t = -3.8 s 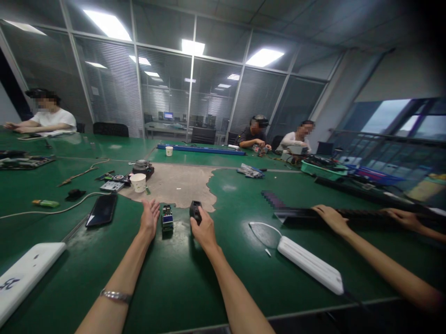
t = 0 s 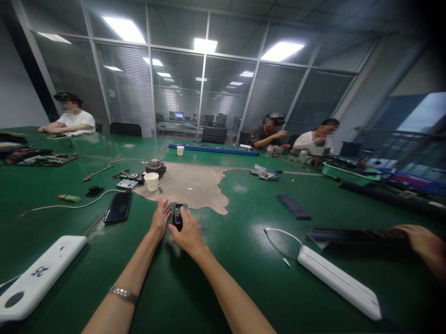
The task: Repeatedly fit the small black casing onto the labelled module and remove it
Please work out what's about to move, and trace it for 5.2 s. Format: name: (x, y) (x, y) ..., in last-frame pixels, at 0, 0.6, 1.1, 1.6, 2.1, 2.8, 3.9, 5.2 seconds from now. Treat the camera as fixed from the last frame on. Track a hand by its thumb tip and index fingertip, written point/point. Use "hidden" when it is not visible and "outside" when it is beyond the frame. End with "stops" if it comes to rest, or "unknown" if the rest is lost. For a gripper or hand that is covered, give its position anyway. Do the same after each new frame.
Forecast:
small black casing: (178, 216) (206, 208) (210, 215) (187, 207) (182, 207) (179, 216) (211, 215) (177, 218)
right hand: (172, 226)/(182, 207) (203, 215)/(208, 201) (208, 223)/(214, 208) (185, 215)/(191, 201) (176, 214)/(183, 205) (174, 226)/(181, 211) (208, 224)/(214, 207) (172, 227)/(181, 211)

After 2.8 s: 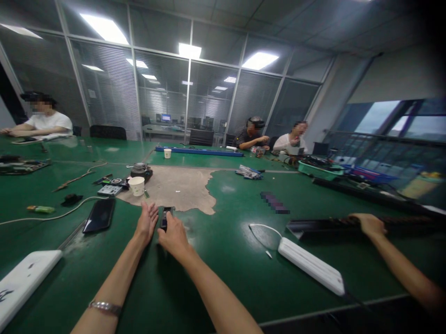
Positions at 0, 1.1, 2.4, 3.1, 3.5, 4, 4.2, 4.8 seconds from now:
small black casing: (165, 219) (197, 216) (164, 221) (171, 205) (196, 217) (195, 215) (174, 209) (164, 216)
right hand: (160, 229)/(167, 213) (195, 225)/(200, 207) (159, 231)/(168, 214) (171, 211)/(179, 195) (193, 222)/(200, 208) (191, 221)/(197, 207) (172, 217)/(179, 201) (159, 226)/(166, 211)

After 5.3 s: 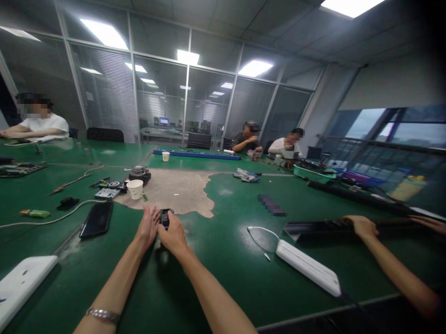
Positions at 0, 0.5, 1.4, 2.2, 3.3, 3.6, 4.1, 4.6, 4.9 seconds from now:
small black casing: (164, 219) (197, 222) (167, 213) (171, 206) (166, 217) (169, 219) (168, 214) (210, 210) (203, 214)
right hand: (162, 224)/(166, 212) (192, 228)/(200, 213) (165, 222)/(167, 213) (169, 214)/(176, 200) (163, 228)/(166, 217) (160, 232)/(169, 216) (164, 224)/(172, 208) (211, 214)/(214, 206) (204, 221)/(209, 209)

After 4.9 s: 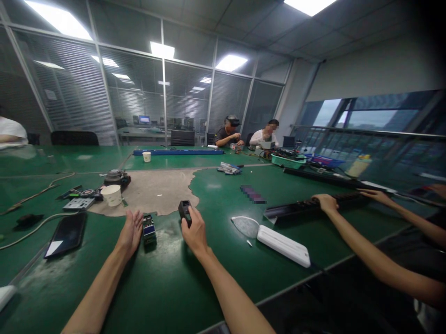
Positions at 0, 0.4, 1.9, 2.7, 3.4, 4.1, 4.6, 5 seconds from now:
small black casing: (185, 212) (180, 220) (149, 221) (184, 217) (175, 215) (147, 219) (149, 225) (152, 212)
left hand: (130, 212)/(141, 209) (130, 214)/(140, 209) (124, 214)/(136, 210) (128, 219)/(134, 211) (130, 214)/(140, 210) (119, 215)/(133, 211) (120, 215)/(134, 211) (123, 214)/(137, 210)
right hand: (187, 219)/(191, 206) (179, 228)/(184, 211) (141, 233)/(150, 215) (181, 223)/(187, 209) (173, 223)/(179, 207) (139, 233)/(151, 212) (140, 236)/(153, 215) (147, 221)/(159, 203)

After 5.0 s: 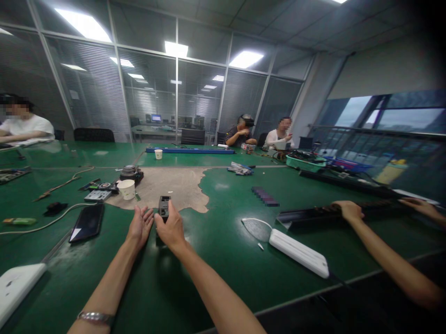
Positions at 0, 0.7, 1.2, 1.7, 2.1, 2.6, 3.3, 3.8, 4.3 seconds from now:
small black casing: (164, 208) (193, 214) (193, 214) (164, 209) (160, 219) (161, 216) (193, 214) (185, 208) (158, 213)
right hand: (160, 216)/(171, 199) (190, 222)/(197, 208) (191, 219)/(195, 207) (161, 216)/(166, 206) (153, 230)/(164, 212) (154, 226)/(165, 208) (191, 221)/(198, 206) (183, 217)/(187, 203) (153, 223)/(161, 207)

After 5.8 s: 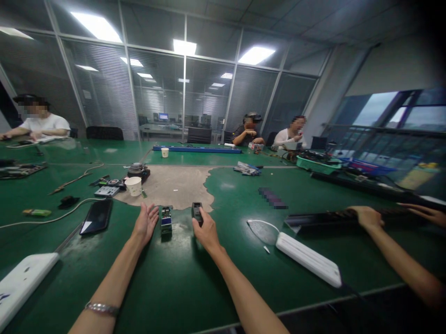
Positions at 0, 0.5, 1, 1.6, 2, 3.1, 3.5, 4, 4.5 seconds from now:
small black casing: (197, 213) (198, 215) (186, 208) (164, 211) (164, 218) (197, 211) (198, 212) (192, 209) (165, 209)
right hand: (196, 220)/(200, 207) (196, 220)/(205, 204) (184, 214)/(190, 201) (157, 222)/(166, 205) (158, 231)/(167, 211) (198, 220)/(201, 205) (195, 218)/(203, 204) (191, 216)/(196, 203) (161, 217)/(167, 202)

